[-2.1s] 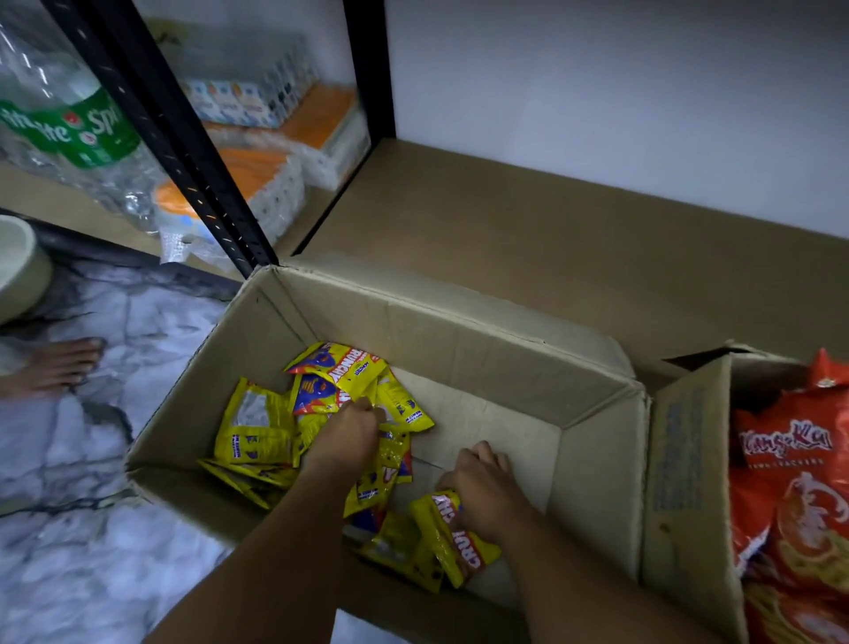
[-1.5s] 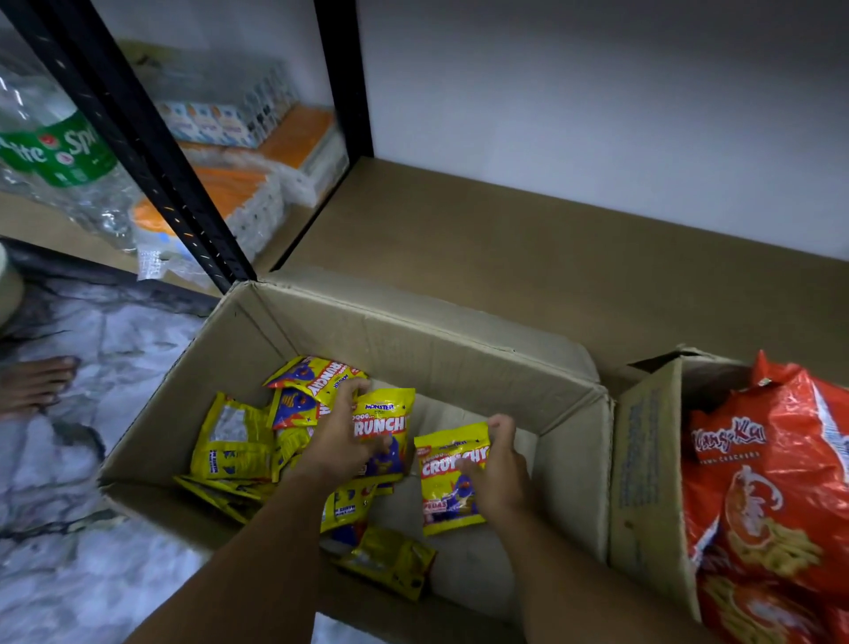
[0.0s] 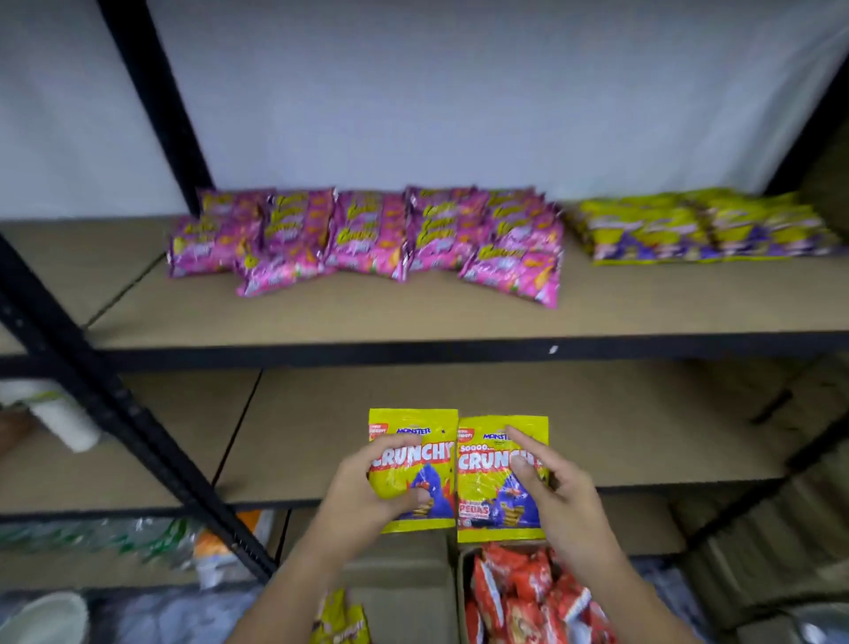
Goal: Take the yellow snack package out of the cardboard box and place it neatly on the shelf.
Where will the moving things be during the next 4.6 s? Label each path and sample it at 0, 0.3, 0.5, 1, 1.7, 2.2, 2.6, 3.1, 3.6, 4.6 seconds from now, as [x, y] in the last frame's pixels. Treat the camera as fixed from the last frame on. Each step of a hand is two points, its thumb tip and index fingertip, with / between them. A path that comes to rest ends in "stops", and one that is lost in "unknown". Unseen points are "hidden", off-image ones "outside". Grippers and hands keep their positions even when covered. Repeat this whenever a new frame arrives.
yellow Crunchy snack packet: [413, 467] [506, 365] [587, 308] [644, 252] [624, 261] [641, 252] [633, 255] stops
yellow Crunchy snack packet: [501, 478] [614, 387] [696, 327] [734, 256] [684, 259] [704, 249] stops
yellow Crunchy snack packet: [320, 605] [320, 605] [320, 605] [320, 605] [320, 605] [320, 605] [320, 605] [320, 605] [320, 605] [345, 620]
yellow Crunchy snack packet: hidden hidden hidden hidden hidden hidden hidden hidden [352, 631] [374, 632]
left hand: [431, 502]/[421, 449] [534, 400]/[525, 340] [624, 335]/[619, 276] [679, 261]/[675, 219] [654, 259]/[635, 239] [667, 256]/[647, 229] [612, 354]/[602, 342] [351, 591]/[343, 578] outside/[309, 634] [340, 628]/[336, 587]
right hand: [518, 461]/[508, 431] [629, 389]/[630, 338] [713, 338]/[721, 278] [746, 257]/[758, 216] [701, 254]/[696, 236] [719, 258]/[714, 239] [647, 343]/[643, 336] [416, 567]/[410, 549] [367, 634]/[362, 614] [373, 634]/[371, 609]

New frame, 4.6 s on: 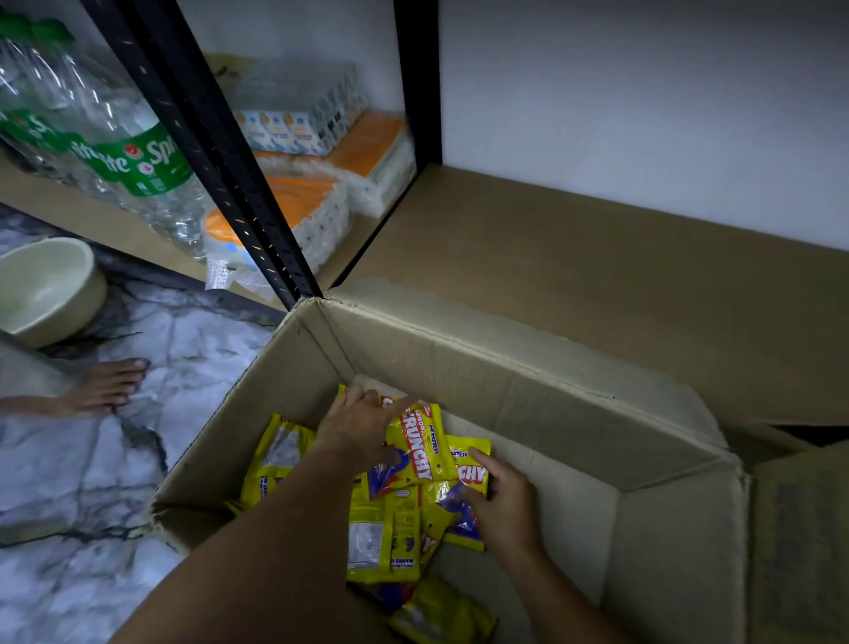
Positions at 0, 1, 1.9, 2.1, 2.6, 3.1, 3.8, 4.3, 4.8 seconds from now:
yellow Crunchy snack packet: [414, 446] [500, 436] hidden hidden hidden hidden hidden hidden hidden
yellow Crunchy snack packet: [460, 491] [615, 510] hidden hidden hidden hidden hidden hidden hidden
left hand: [401, 454]/[413, 388] [503, 501]/[494, 349] unknown
right hand: [457, 494]/[466, 453] [627, 537]/[641, 418] unknown

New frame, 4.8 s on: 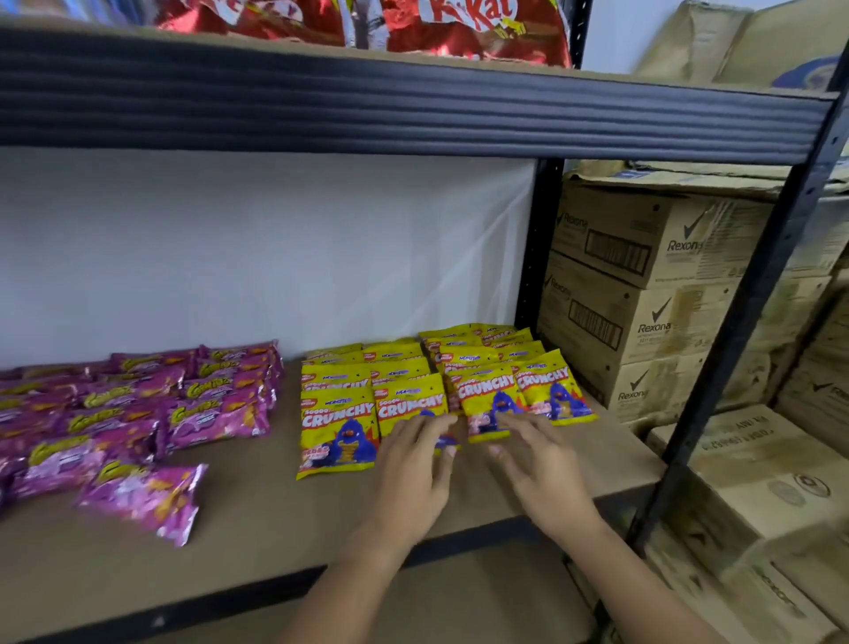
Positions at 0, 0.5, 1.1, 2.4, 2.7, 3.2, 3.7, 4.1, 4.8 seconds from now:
left hand: [451, 446]/[454, 420] outside outside outside outside outside outside outside outside
right hand: [493, 448]/[493, 419] outside outside outside outside outside outside outside outside

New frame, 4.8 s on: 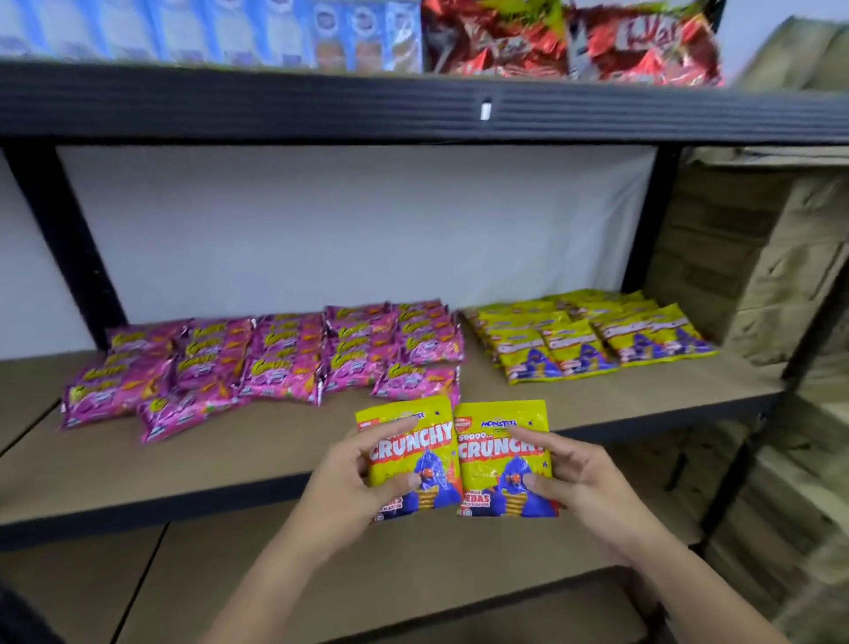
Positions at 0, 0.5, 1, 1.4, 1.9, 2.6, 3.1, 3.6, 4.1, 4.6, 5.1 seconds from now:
yellow Crunchy snack packet: [413, 455] [544, 371] [548, 366] [545, 367] [545, 367] [538, 368] stops
yellow Crunchy snack packet: [505, 458] [628, 359] [612, 354] [600, 355] [602, 354] [593, 352] stops
left hand: [419, 482]/[418, 424] [563, 390]/[551, 345] [563, 379]/[555, 346] [555, 370]/[551, 347] [568, 381]/[556, 348] [535, 423]/[535, 406] outside outside outside outside outside
right hand: [524, 485]/[512, 437] [629, 382]/[616, 347] [618, 366]/[599, 344] [610, 362]/[593, 345] [595, 377]/[589, 350] [572, 423]/[565, 400] outside outside outside outside outside

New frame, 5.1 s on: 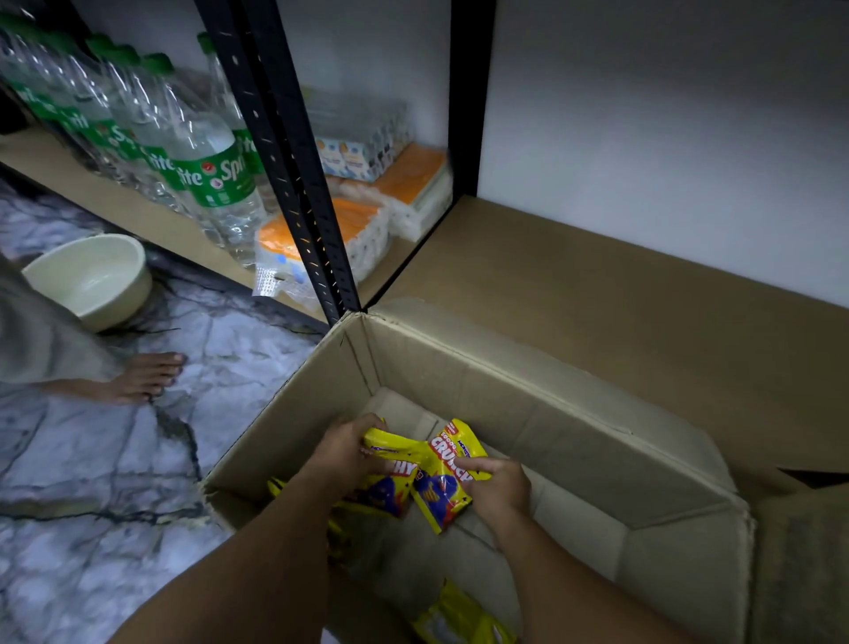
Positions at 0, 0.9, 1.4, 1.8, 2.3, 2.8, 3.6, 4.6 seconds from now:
yellow Crunchy snack packet: [387, 473] [388, 457] [441, 192] hidden hidden hidden hidden hidden
yellow Crunchy snack packet: [447, 474] [466, 474] [813, 421] hidden hidden hidden hidden hidden
left hand: [391, 466]/[384, 439] [389, 485]/[388, 429] [409, 377]/[448, 210] unknown
right hand: [464, 484]/[454, 461] [482, 489]/[470, 459] [748, 536]/[693, 417] unknown

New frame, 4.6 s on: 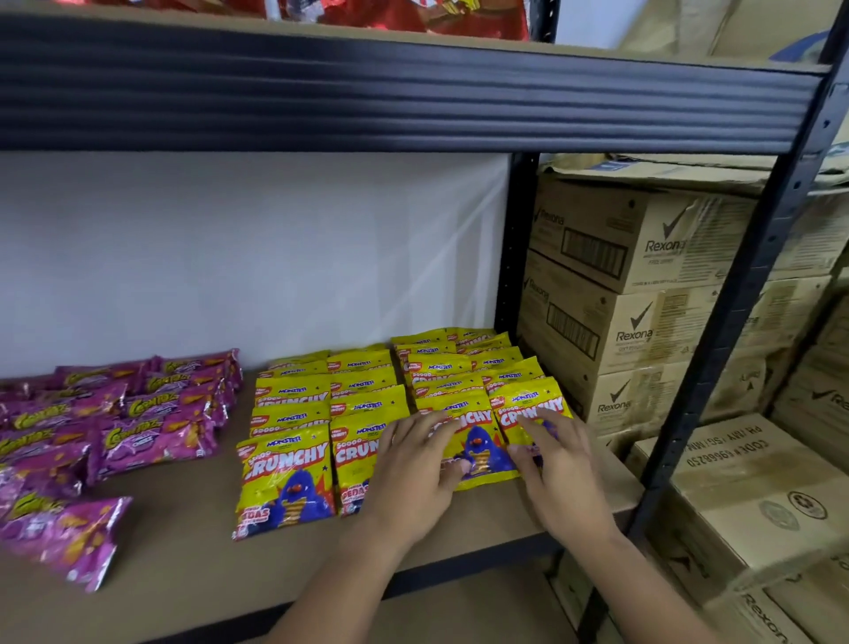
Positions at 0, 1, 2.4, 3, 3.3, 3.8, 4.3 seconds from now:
left hand: [470, 452]/[463, 412] outside outside outside outside outside outside
right hand: [514, 448]/[523, 422] outside outside outside outside outside outside

